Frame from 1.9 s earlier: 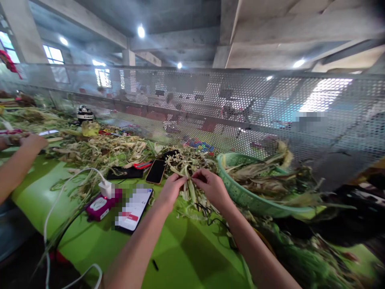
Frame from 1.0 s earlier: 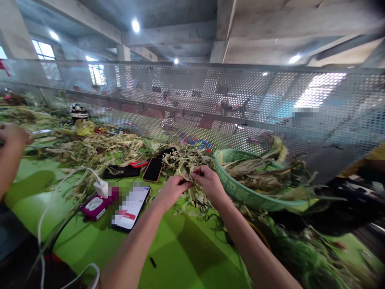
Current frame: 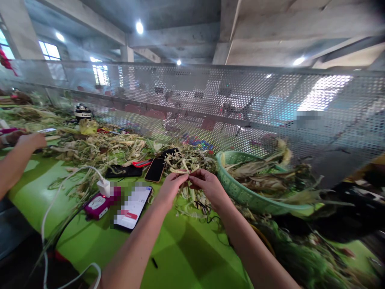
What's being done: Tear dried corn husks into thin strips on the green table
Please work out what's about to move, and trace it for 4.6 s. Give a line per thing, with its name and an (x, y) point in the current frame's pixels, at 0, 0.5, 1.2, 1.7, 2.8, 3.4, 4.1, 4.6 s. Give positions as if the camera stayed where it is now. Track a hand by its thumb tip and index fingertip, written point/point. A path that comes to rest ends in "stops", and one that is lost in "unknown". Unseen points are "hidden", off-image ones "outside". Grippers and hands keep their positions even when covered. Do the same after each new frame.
pale green corn husk: (187, 177) (186, 182) (190, 182) (192, 183) (186, 179) (190, 184) (182, 176) (182, 174)
left hand: (190, 174)/(190, 174) (185, 172)/(182, 175) (190, 176)/(189, 179) (194, 182)/(195, 184) (201, 192)/(201, 194) (191, 177)/(191, 180) (181, 169)/(180, 171) (183, 171)/(183, 172)
right hand: (189, 177)/(191, 177) (187, 179)/(188, 181) (192, 172)/(195, 177) (193, 176)/(194, 178) (190, 178)/(190, 179) (195, 175)/(198, 179) (183, 188)/(187, 193) (185, 178)/(185, 187)

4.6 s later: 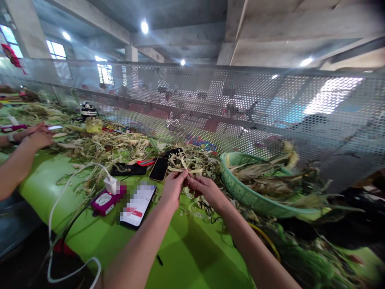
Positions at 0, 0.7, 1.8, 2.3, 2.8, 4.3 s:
pale green corn husk: (187, 174) (194, 180) (192, 183) (193, 182) (196, 183) (197, 182)
left hand: (188, 171)/(188, 172) (194, 182)/(196, 183) (194, 175)/(192, 174) (195, 176)/(193, 173) (199, 178)/(197, 175) (199, 182)/(201, 182)
right hand: (190, 178)/(190, 187) (194, 181)/(191, 168) (199, 182)/(193, 178) (196, 176)/(195, 176) (199, 173)/(202, 173) (199, 172)/(201, 181)

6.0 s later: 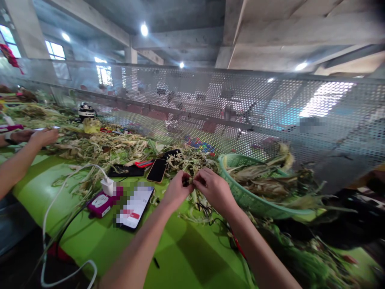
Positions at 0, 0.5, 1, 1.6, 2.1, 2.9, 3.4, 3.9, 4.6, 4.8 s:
left hand: (195, 184)/(190, 180) (193, 186)/(191, 182) (193, 186)/(187, 177) (195, 184)/(190, 179) (193, 183)/(190, 178) (193, 183)/(191, 180) (193, 183)/(191, 180) (194, 179)/(192, 177) (186, 176)/(186, 178) (187, 176)/(187, 178)
right hand: (197, 181)/(197, 183) (195, 182)/(192, 178) (195, 184)/(189, 180) (196, 181)/(195, 180) (197, 180)/(195, 180) (198, 179)/(196, 178) (197, 181)/(196, 180) (198, 179)/(197, 179) (198, 180)/(196, 179) (194, 179)/(192, 177)

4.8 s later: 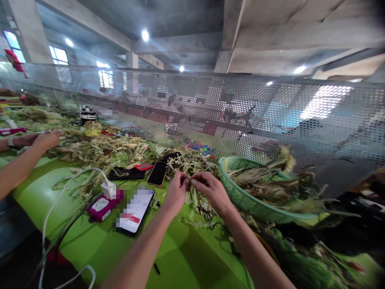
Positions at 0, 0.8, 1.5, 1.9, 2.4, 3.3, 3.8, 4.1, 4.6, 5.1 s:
left hand: (187, 179)/(187, 181) (193, 187)/(199, 188) (191, 181)/(191, 186) (188, 178)/(188, 186) (185, 177)/(185, 184) (198, 184)/(198, 190) (201, 189)/(201, 192) (204, 194)/(202, 199) (193, 180)/(194, 179) (194, 181)/(193, 181)
right hand: (195, 182)/(193, 181) (198, 189)/(194, 183) (202, 181)/(200, 177) (193, 181)/(196, 187) (196, 187)/(200, 191) (199, 178)/(203, 183) (197, 182)/(196, 182) (197, 181)/(199, 182) (194, 181)/(195, 185) (197, 181)/(196, 187)

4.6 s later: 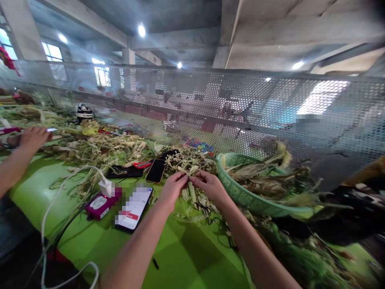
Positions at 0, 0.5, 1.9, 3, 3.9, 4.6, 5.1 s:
left hand: (190, 176)/(192, 175) (192, 177)/(191, 177) (190, 177)/(189, 175) (184, 175)/(182, 177) (194, 181)/(194, 182) (196, 187)/(198, 187) (191, 178)/(190, 179)
right hand: (192, 177)/(193, 182) (194, 177)/(194, 183) (198, 170)/(198, 170) (189, 181)/(188, 183) (195, 175)/(198, 179) (192, 178)/(193, 177) (194, 172)/(195, 176)

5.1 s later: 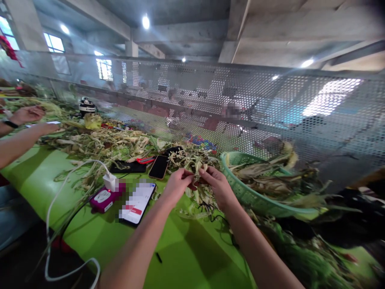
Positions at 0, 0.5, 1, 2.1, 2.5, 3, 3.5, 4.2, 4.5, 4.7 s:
pale green corn husk: (197, 174) (196, 176) (196, 175) (190, 178) (189, 176) (192, 177) (197, 178) (195, 180) (198, 179) (199, 179)
left hand: (196, 175)/(195, 177) (193, 175)/(191, 177) (199, 174)/(196, 177) (192, 175)/(191, 174) (191, 175)/(190, 173) (193, 173)/(192, 171) (198, 176)/(199, 173) (197, 175)/(196, 176) (201, 179)/(201, 176) (201, 183)/(199, 180)
right hand: (200, 170)/(200, 173) (196, 176)/(197, 176) (198, 174)/(197, 174) (194, 180)/(196, 184) (193, 182)/(196, 186) (195, 175)/(198, 180) (201, 171)/(203, 178) (197, 173)/(199, 172) (203, 170)/(204, 172) (203, 170)/(205, 172)

